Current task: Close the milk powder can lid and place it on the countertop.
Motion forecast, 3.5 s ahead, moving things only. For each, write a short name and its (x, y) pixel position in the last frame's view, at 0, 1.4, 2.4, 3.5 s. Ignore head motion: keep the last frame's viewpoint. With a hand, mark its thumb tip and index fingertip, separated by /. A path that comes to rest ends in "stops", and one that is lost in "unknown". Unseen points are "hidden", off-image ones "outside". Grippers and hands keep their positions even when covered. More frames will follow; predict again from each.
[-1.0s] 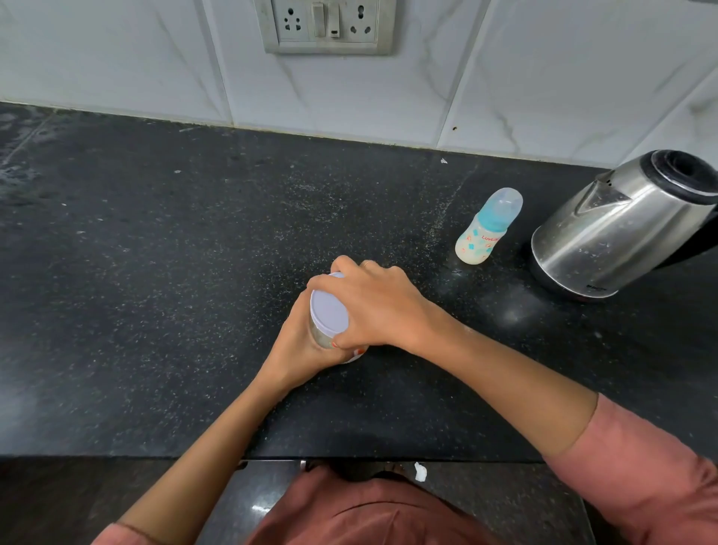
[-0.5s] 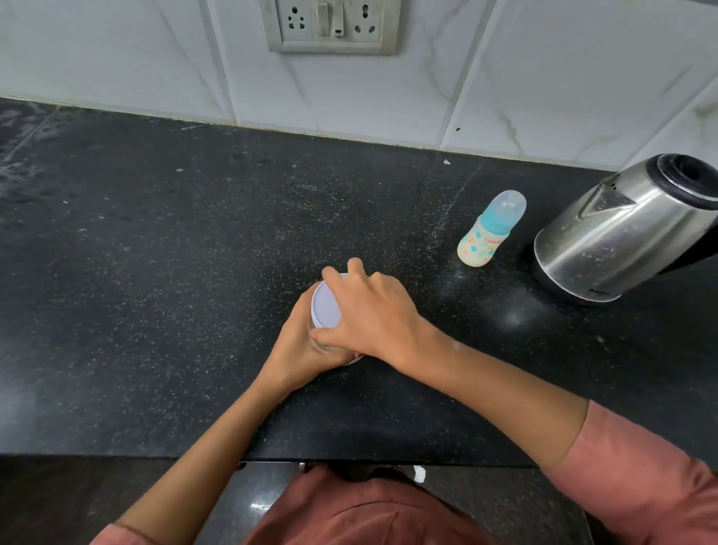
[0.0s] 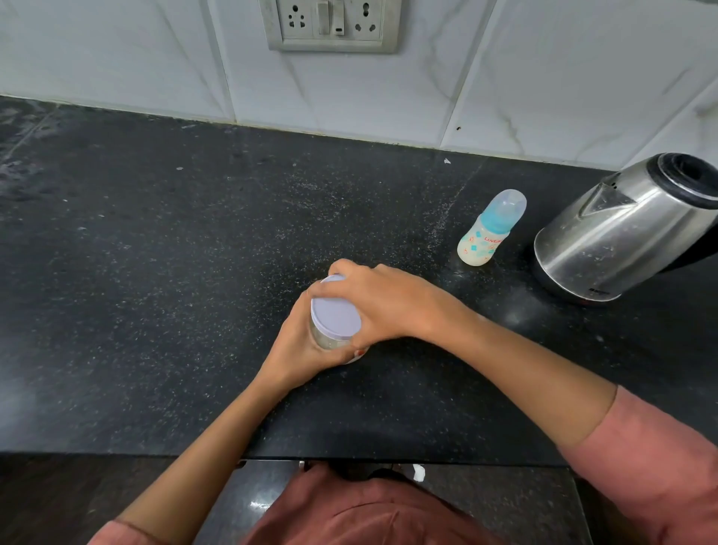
clear milk powder jar: (337, 333) (337, 331) (349, 311) (372, 228)
round lavender jar lid: (340, 307) (342, 303) (352, 282) (374, 200)
left hand: (365, 349)/(341, 282) (367, 347)/(346, 283) (345, 345)/(333, 269) (366, 249)/(355, 196)
right hand: (346, 344)/(307, 293) (319, 317)/(322, 262) (356, 340)/(368, 272) (377, 248)/(390, 206)

